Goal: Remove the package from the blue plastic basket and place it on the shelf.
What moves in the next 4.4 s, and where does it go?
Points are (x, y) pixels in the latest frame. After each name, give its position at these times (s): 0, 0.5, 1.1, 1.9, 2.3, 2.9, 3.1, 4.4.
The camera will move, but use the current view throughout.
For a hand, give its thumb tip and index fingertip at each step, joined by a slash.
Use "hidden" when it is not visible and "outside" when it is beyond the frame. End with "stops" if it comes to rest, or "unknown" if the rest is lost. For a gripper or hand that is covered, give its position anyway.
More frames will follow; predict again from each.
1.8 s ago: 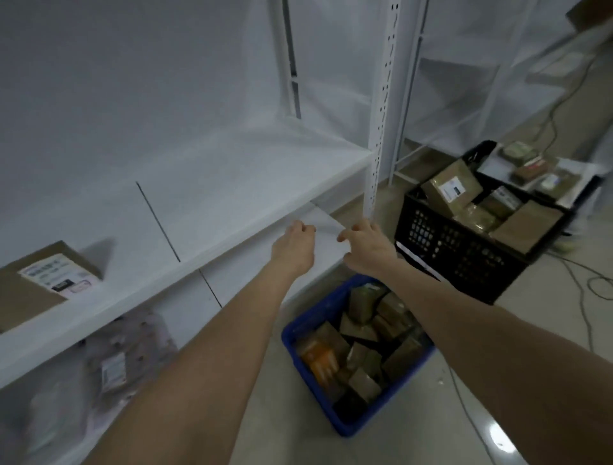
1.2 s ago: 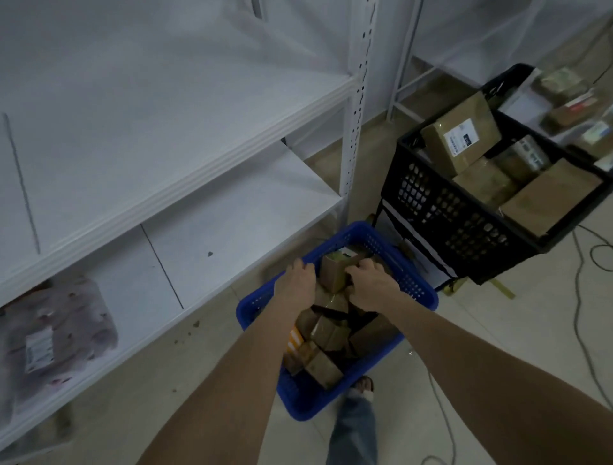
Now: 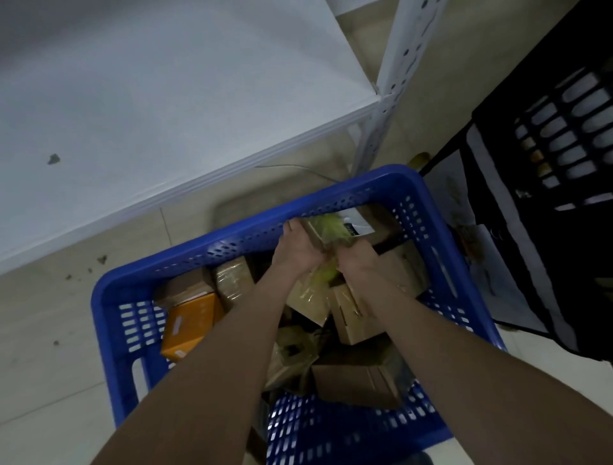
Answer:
large taped cardboard box: (347, 231) (340, 246) (127, 235) hidden hidden hidden hidden hidden
left hand: (336, 253)/(301, 221) (308, 288)/(285, 236) unknown
right hand: (338, 242)/(343, 251) (313, 250)/(326, 269) unknown

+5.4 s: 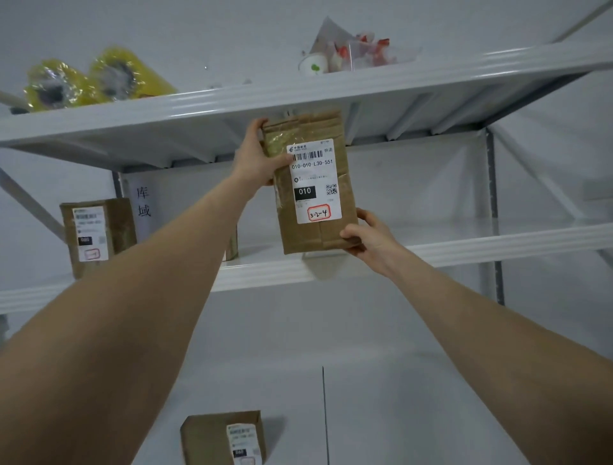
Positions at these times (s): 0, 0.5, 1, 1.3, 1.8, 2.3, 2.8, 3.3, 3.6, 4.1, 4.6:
large taped cardboard box: (311, 184) (296, 187) (305, 197) (296, 204) stops
left hand: (292, 158)/(267, 122) (271, 164)/(263, 125) (278, 177)/(273, 141) (279, 184)/(266, 149) (277, 191)/(270, 147) (272, 187)/(269, 147) (275, 193)/(272, 154) (277, 195)/(274, 159) (280, 194)/(275, 154) (284, 207)/(286, 177) (397, 349)/(403, 321)
right hand: (339, 235)/(346, 211) (315, 233)/(323, 211) (324, 238)/(328, 216) (314, 241)/(321, 219) (296, 234)/(314, 185) (299, 237)/(289, 207) (304, 239)/(292, 209) (304, 237)/(292, 210) (304, 236)/(292, 211) (319, 237)/(312, 211) (455, 386)/(438, 352)

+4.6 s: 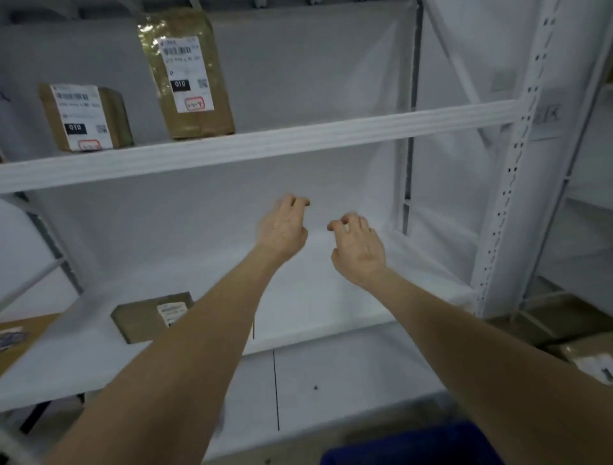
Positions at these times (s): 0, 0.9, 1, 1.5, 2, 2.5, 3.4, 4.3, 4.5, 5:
small taped cardboard box: hidden outside outside outside outside outside (393, 361) (410, 303) (420, 297) (431, 280)
left hand: (295, 223)/(303, 199) outside/(386, 442) outside/(394, 452) outside outside outside (386, 365)/(373, 365) (367, 275)/(366, 270) (372, 266)/(375, 263) (383, 244)/(386, 244)
right hand: (340, 246)/(330, 223) outside/(424, 434) outside/(426, 442) outside outside outside (408, 376)/(397, 381) (420, 336)/(404, 326) (427, 332)/(411, 322) (435, 316)/(415, 306)

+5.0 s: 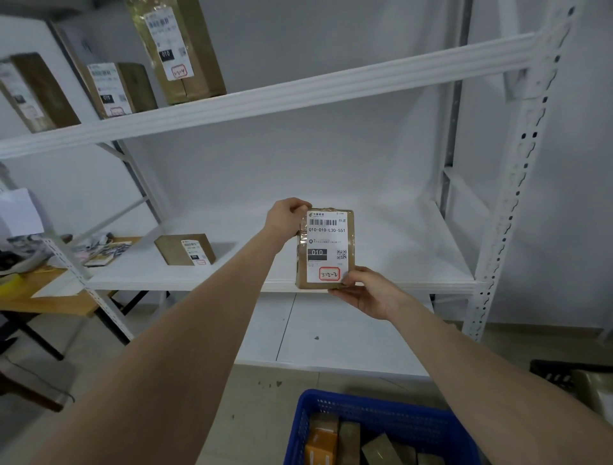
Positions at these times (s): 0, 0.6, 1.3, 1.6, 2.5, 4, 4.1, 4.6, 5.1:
small taped cardboard box: (326, 248) (263, 242) (144, 277) (133, 255) (117, 211) (15, 89) (25, 95) (35, 97) (37, 97)
left hand: (300, 208)/(310, 208) (243, 210)/(246, 203) (132, 252)/(142, 245) (118, 233)/(128, 228) (113, 194)/(119, 186) outside (8, 67)/(5, 57) (33, 83)/(26, 54) (38, 82)/(32, 56)
right hand: (340, 284)/(335, 273) (281, 274)/(274, 266) (160, 299)/(161, 296) (146, 273)/(150, 271) (128, 224)/(135, 226) (40, 100)/(66, 100) (51, 105)/(77, 108) (67, 115)/(72, 95) (70, 114)/(48, 82)

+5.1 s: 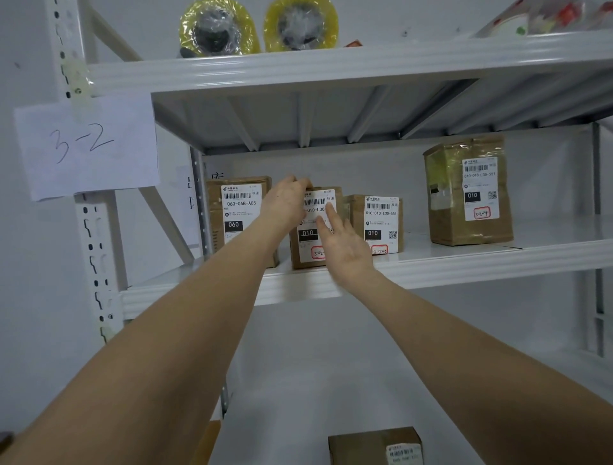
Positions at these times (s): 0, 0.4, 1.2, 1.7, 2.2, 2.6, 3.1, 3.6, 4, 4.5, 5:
left hand: (303, 209)/(308, 181) (301, 210)/(306, 184) (310, 211)/(314, 179) (469, 326)/(483, 306) outside outside outside outside outside outside outside
right hand: (338, 251)/(322, 211) (335, 246)/(318, 213) (342, 245)/(333, 221) (502, 369)/(492, 346) outside outside outside outside outside outside outside

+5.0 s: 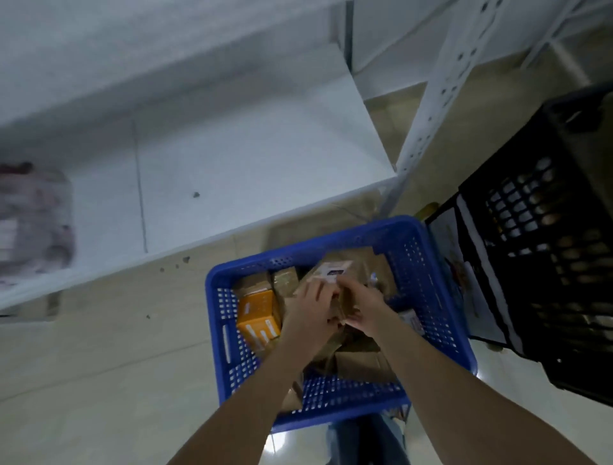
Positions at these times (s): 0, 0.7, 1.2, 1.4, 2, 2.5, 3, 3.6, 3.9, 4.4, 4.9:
flat cardboard mailer box: (335, 281) (181, 168) outside hidden hidden hidden hidden hidden outside outside outside
left hand: (340, 319)/(341, 291) (42, 232)/(63, 211) unknown
right hand: (334, 279)/(339, 287) (197, 240)/(231, 216) unknown

